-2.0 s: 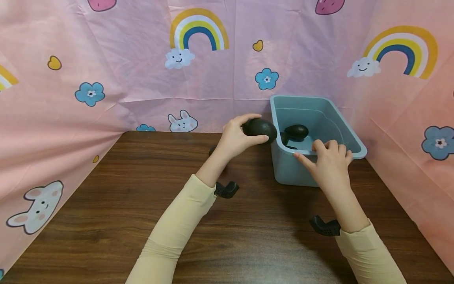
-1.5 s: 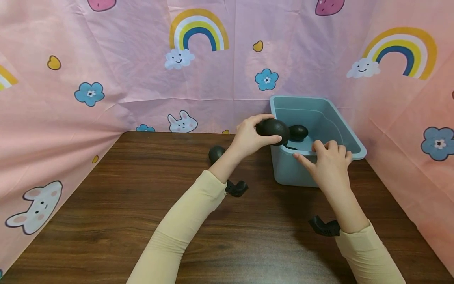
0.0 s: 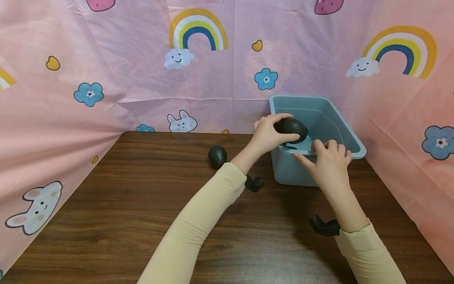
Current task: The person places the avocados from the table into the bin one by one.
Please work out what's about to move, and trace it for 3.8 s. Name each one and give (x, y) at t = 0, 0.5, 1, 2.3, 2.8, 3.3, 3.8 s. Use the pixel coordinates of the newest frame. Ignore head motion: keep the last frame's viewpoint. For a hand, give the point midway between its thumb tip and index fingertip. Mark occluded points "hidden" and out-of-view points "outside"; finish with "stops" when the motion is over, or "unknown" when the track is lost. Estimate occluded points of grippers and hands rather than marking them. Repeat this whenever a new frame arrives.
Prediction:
left hand: (288, 125) (292, 129) (295, 132) (293, 131) (290, 130) (282, 130) (274, 131)

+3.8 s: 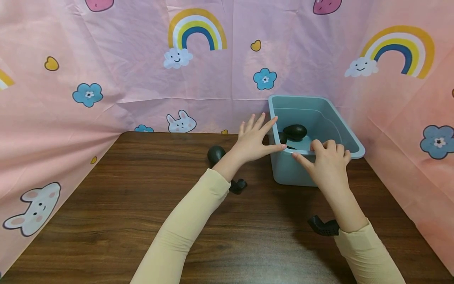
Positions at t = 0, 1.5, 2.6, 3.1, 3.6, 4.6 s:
left hand: (273, 131) (255, 139) (246, 142) (240, 141) (236, 141) (221, 141)

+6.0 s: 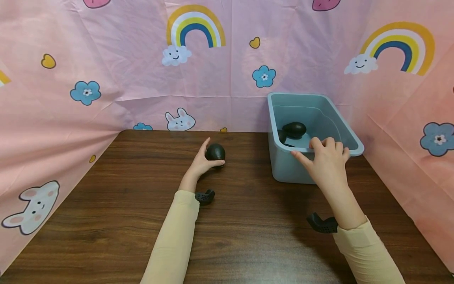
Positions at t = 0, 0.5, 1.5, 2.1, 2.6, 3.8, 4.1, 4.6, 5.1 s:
dark green avocado: (216, 154) (216, 154) (216, 155) (216, 154) (216, 152) (217, 142) (217, 141) (220, 138) (224, 137)

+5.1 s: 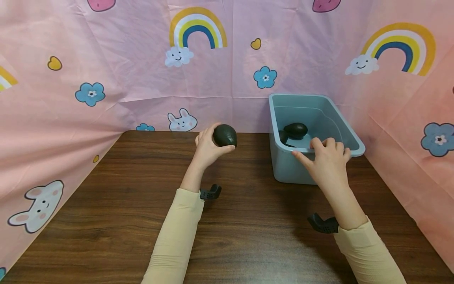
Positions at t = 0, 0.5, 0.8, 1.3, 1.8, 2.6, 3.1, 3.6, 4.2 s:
dark green avocado: (225, 136) (229, 135) (232, 135) (238, 135) (246, 135) (263, 128) (270, 124) (275, 123) (281, 122)
left hand: (221, 134) (225, 133) (228, 133) (234, 133) (242, 133) (258, 125) (265, 121) (270, 120) (277, 120)

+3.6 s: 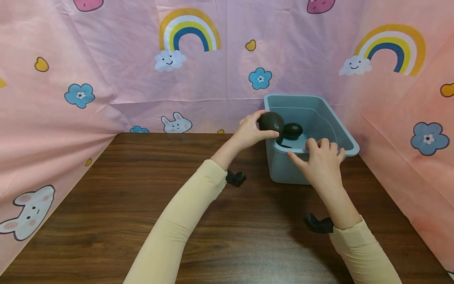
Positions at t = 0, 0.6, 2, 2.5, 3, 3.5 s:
dark green avocado: (271, 125) (277, 123) (286, 130) (286, 132) stops
left hand: (266, 122) (273, 121) (282, 128) (282, 131) (282, 129) (276, 129)

